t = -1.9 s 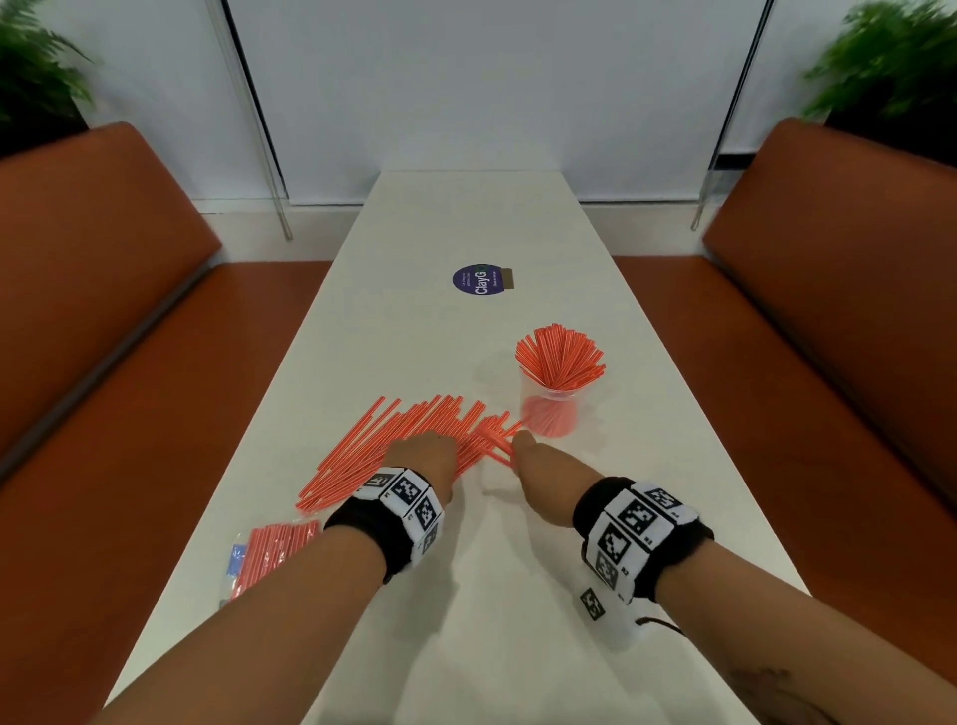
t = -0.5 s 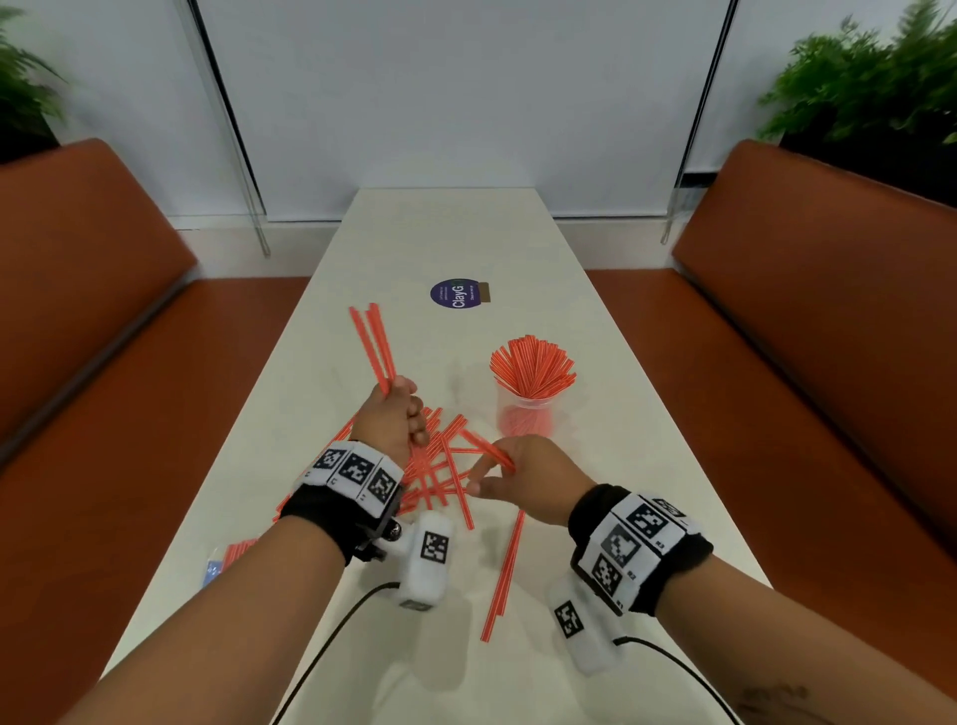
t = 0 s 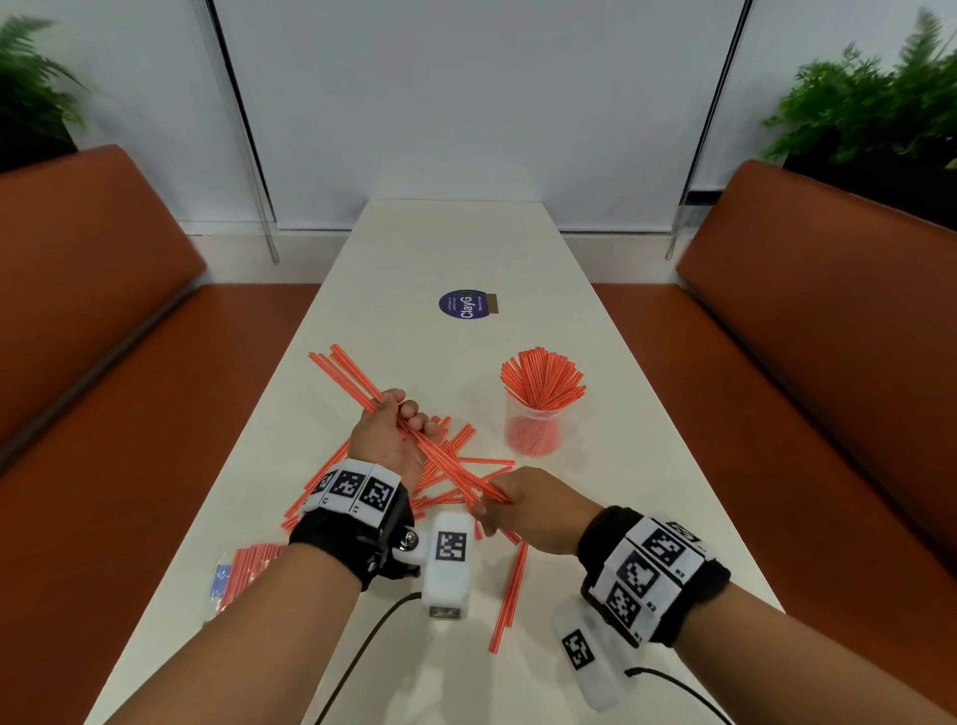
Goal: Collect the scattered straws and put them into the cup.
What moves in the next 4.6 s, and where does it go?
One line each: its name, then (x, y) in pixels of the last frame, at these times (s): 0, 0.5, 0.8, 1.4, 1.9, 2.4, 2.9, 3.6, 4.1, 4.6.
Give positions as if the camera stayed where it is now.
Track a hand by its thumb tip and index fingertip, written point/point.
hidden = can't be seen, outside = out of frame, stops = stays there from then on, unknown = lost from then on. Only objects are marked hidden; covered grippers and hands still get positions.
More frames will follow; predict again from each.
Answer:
small bunch of red straws: (471, 478) (486, 403) (491, 448) (531, 437) (564, 359) (545, 361) hidden hidden hidden hidden
bunch of red straws: (374, 399) (462, 397) (427, 409) (416, 419) (436, 422) (438, 440) (455, 444) (424, 477) (435, 469) (412, 465)
left hand: (390, 395)/(402, 394) (463, 381)/(498, 418) (440, 398)/(454, 420) (430, 409)/(462, 418) (452, 415)/(463, 443) (448, 420)/(450, 462) (464, 414)/(495, 465) (434, 446)/(450, 488) (457, 449)/(463, 481) (420, 441)/(438, 479)
right hand: (472, 500)/(489, 531) (466, 427)/(501, 447) (463, 499)/(495, 494) (524, 457)/(531, 472) (540, 326)/(538, 368) (518, 364)/(536, 366) (535, 375)/(531, 371) (548, 525)/(533, 531) (501, 591)/(528, 542) (539, 566)/(541, 572)

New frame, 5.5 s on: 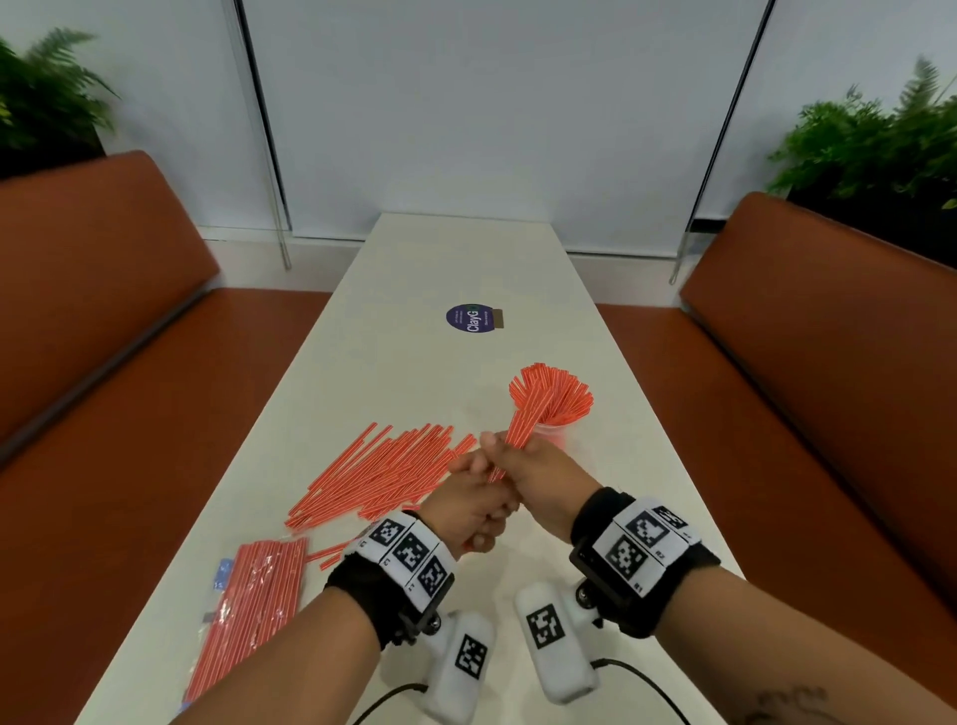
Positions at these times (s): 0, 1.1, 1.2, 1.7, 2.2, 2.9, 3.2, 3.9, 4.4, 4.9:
bunch of red straws: (517, 432) (561, 365) (546, 378) hidden hidden hidden hidden hidden hidden hidden
bunch of red straws: hidden hidden hidden hidden hidden hidden hidden hidden (382, 441) (415, 535)
left hand: (518, 494)/(506, 496) (544, 427)/(497, 386) (543, 430)/(499, 387) (541, 402)/(527, 388) (542, 404)/(529, 392) (477, 419)/(466, 397) (454, 415)/(458, 410) (446, 376)/(447, 370) (376, 455)/(395, 444) (429, 504)/(435, 507)
right hand: (479, 427)/(472, 470) (533, 388)/(545, 389) (529, 389)/(543, 390) (535, 367)/(558, 351) (526, 366)/(522, 356) (564, 335)/(553, 323) (566, 351)/(554, 337) (468, 488)/(478, 458) (472, 494)/(479, 488) (514, 516)/(525, 530)

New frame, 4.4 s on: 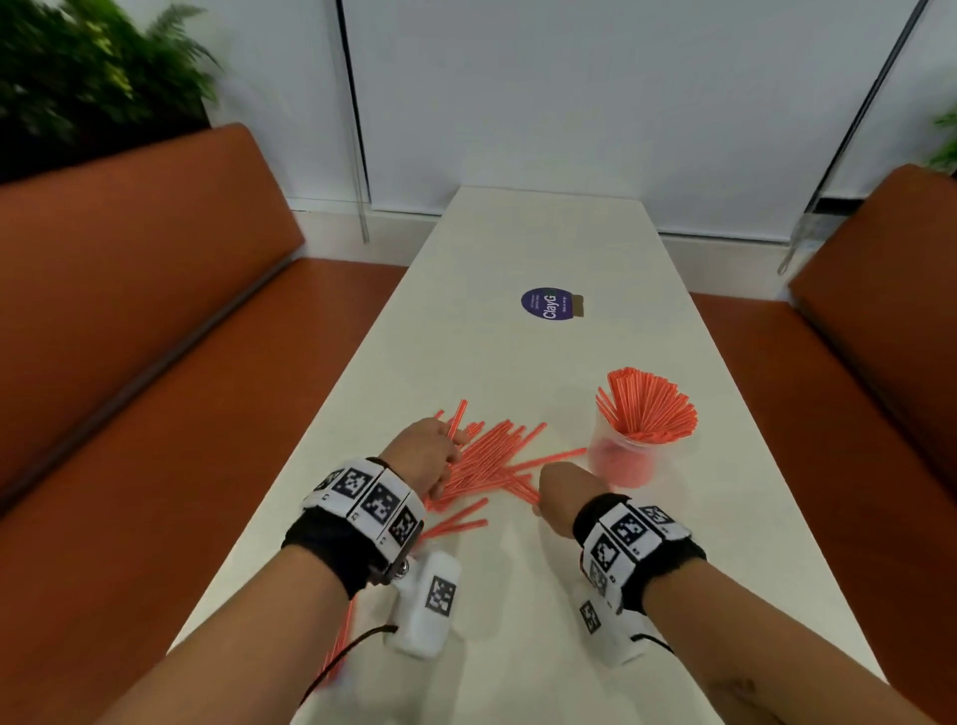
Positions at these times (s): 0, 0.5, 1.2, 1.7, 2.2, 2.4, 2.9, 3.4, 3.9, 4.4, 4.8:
bunch of red straws: (450, 437) (479, 540) (556, 520) (535, 500) (401, 485) (383, 490) (349, 495) (339, 506) (510, 495) (552, 509) (586, 539)
left hand: (443, 451)/(464, 441) (494, 509)/(501, 514) unknown
right hand: (541, 500)/(548, 494) (588, 535)/(601, 556) (564, 520)/(576, 546) (533, 490)/(544, 521) (555, 474)/(533, 454) (552, 477)/(539, 467) (473, 485)/(463, 495) (441, 539)/(440, 527) (514, 486)/(513, 500) (587, 562)/(566, 545) (603, 443)/(584, 417)

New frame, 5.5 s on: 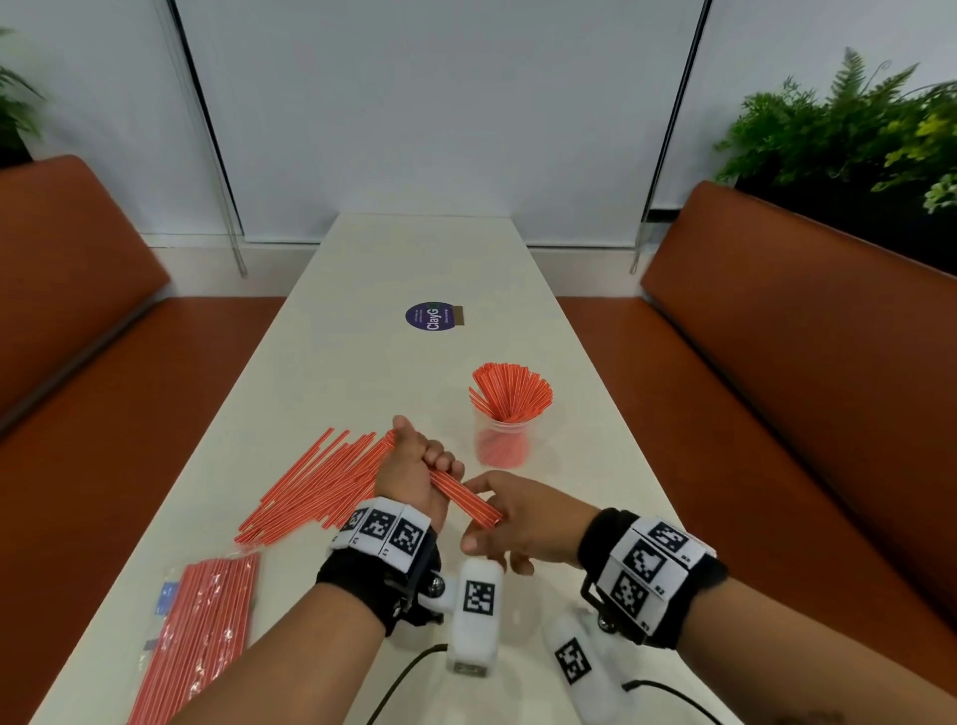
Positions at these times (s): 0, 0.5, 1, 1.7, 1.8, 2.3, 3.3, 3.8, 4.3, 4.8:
bunch of red straws: (447, 483) (446, 479) (458, 426) (508, 386) (499, 396) hidden hidden hidden hidden hidden
bunch of red straws: hidden hidden hidden hidden hidden hidden (336, 484) (336, 476) (404, 396) (420, 403)
left hand: (396, 412)/(422, 449) (387, 394)/(415, 416) (400, 364)/(426, 378) (501, 433)/(460, 381) (504, 425)/(469, 384) (425, 420)/(418, 405) (292, 500)/(304, 496) (303, 438)/(300, 467) (402, 461)/(400, 438) (424, 426)/(437, 412)
right hand: (458, 544)/(460, 503) (461, 551)/(454, 509) (487, 442)/(475, 440) (521, 368)/(526, 383) (499, 400)/(505, 408) (483, 345)/(479, 338) (365, 492)/(356, 476) (392, 465)/(374, 461) (393, 381)/(384, 385) (406, 414)/(393, 422)

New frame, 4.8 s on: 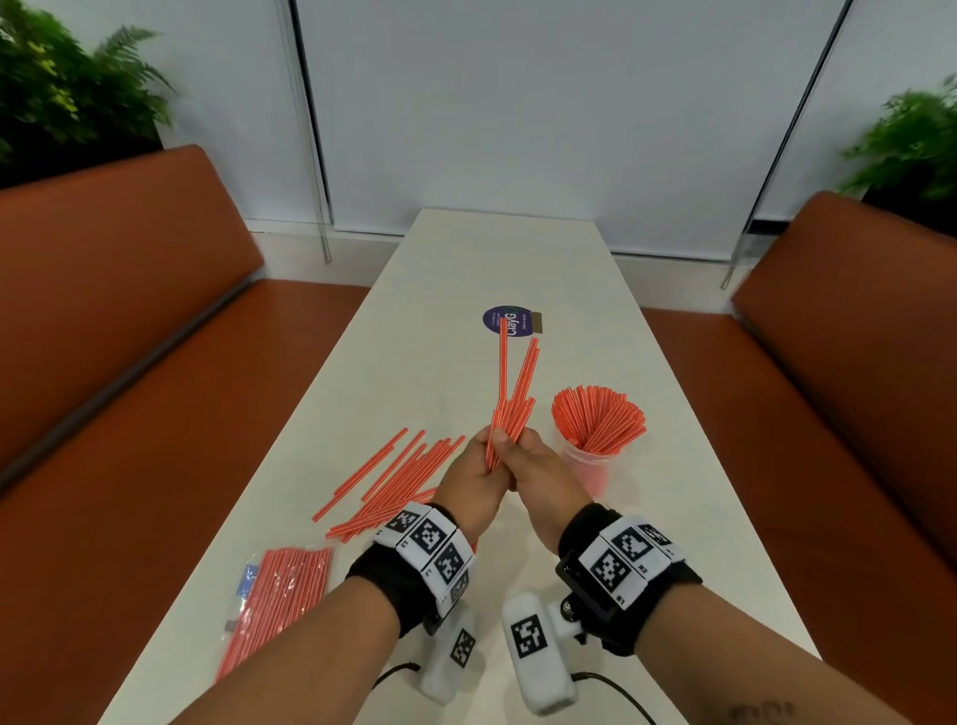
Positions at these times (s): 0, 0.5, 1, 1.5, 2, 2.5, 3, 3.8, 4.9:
bunch of red straws: (507, 420) (492, 423) (499, 460) (479, 495) (494, 450) (529, 491) (526, 477) (606, 420) hidden
clear plastic cup: (588, 468) (588, 468) (588, 468) (588, 468) (588, 468) (588, 468) (588, 468) (588, 468) (560, 477)
left hand: (510, 446)/(523, 432) (506, 438)/(511, 462) (515, 477)/(502, 494) (502, 439)/(503, 464) (484, 389)/(477, 378) (472, 401)/(493, 412) (460, 415)/(477, 406) (551, 371)/(564, 364) (533, 434)/(541, 427)
right hand: (492, 431)/(476, 436) (506, 397)/(466, 403) (517, 336)/(536, 301) (487, 408)/(485, 382) (490, 511)/(510, 518) (575, 429)/(547, 453) (596, 458)/(553, 457) (604, 450)/(615, 467) (617, 409)/(596, 357)

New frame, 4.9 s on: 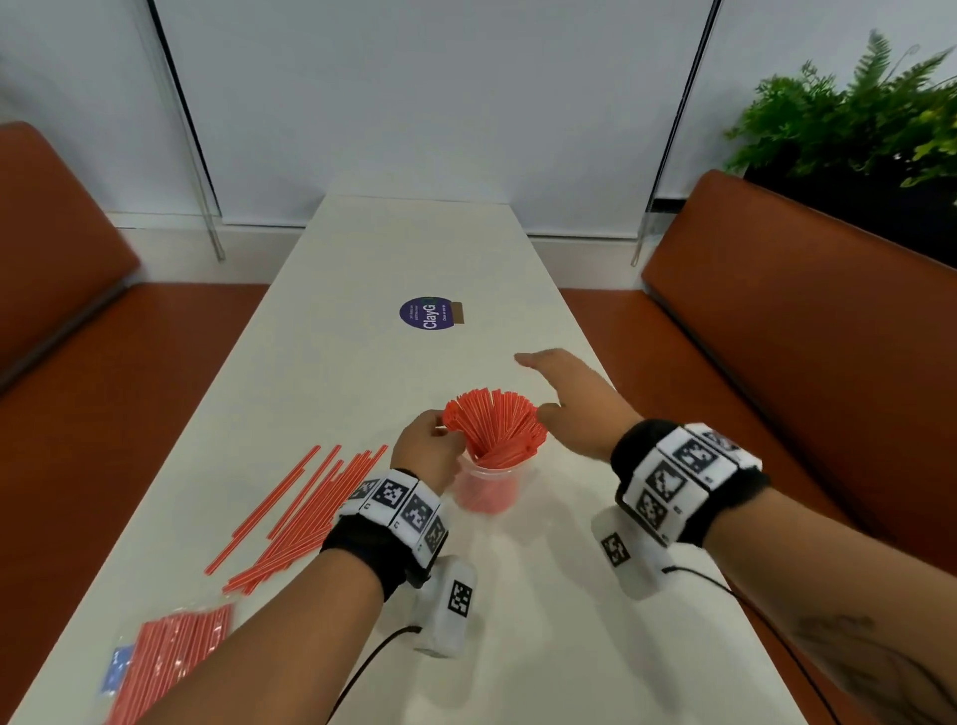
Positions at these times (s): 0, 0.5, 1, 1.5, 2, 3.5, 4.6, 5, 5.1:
bunch of red straws: (299, 517) (299, 517) (296, 521) (304, 535) (291, 538) (382, 469) (445, 560) (464, 510) (468, 475)
left hand: (457, 438)/(465, 429) (414, 438)/(412, 413) (245, 493)/(240, 475) (291, 520)/(300, 502) (225, 498)/(248, 471) (371, 431)/(377, 436) (461, 475)/(465, 508) (468, 440)/(469, 438) (490, 432)/(483, 422)
right hand: (540, 403)/(515, 349) (498, 399)/(502, 375) (342, 550)/(310, 483) (333, 522)/(320, 471) (332, 519)/(333, 518) (461, 586)/(436, 528) (433, 462)/(410, 430) (441, 531)/(421, 493) (454, 481)/(430, 475)

